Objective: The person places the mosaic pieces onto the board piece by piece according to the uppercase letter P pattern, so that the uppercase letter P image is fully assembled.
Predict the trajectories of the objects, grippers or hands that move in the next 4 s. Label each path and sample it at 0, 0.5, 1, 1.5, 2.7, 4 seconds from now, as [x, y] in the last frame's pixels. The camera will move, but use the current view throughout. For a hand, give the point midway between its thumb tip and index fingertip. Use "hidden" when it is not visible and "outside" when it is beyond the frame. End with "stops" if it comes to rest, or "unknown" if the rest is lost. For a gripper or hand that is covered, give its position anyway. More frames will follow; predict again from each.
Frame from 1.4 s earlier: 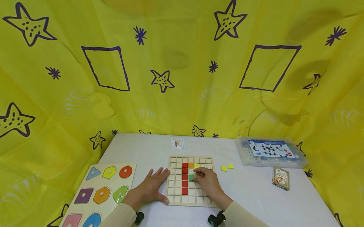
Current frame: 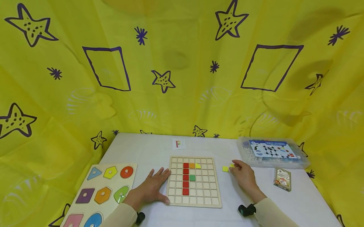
yellow quarter-circle mosaic tile: [232, 166] [231, 167] [234, 173] stops
right hand: [235, 165] [234, 168] [239, 173] stops

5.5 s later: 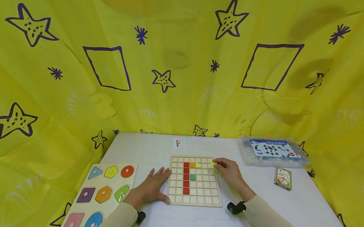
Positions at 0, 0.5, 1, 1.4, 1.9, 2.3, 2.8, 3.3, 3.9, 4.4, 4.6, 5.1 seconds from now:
yellow quarter-circle mosaic tile: [213, 164] [202, 166] [200, 170] [199, 175] stops
right hand: [217, 164] [206, 166] [203, 169] [202, 174] [202, 177] [202, 177] [200, 175] [205, 170] [226, 161] [228, 167] [228, 169] [230, 170]

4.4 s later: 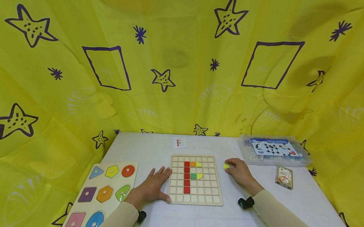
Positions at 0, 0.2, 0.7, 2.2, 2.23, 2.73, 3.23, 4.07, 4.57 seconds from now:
yellow square mosaic tile: [226, 166] [226, 166] [226, 168] [201, 162] [201, 162] [199, 165] [199, 169] stops
right hand: [229, 166] [229, 168] [230, 169] [206, 162] [205, 162] [203, 165] [202, 169] stops

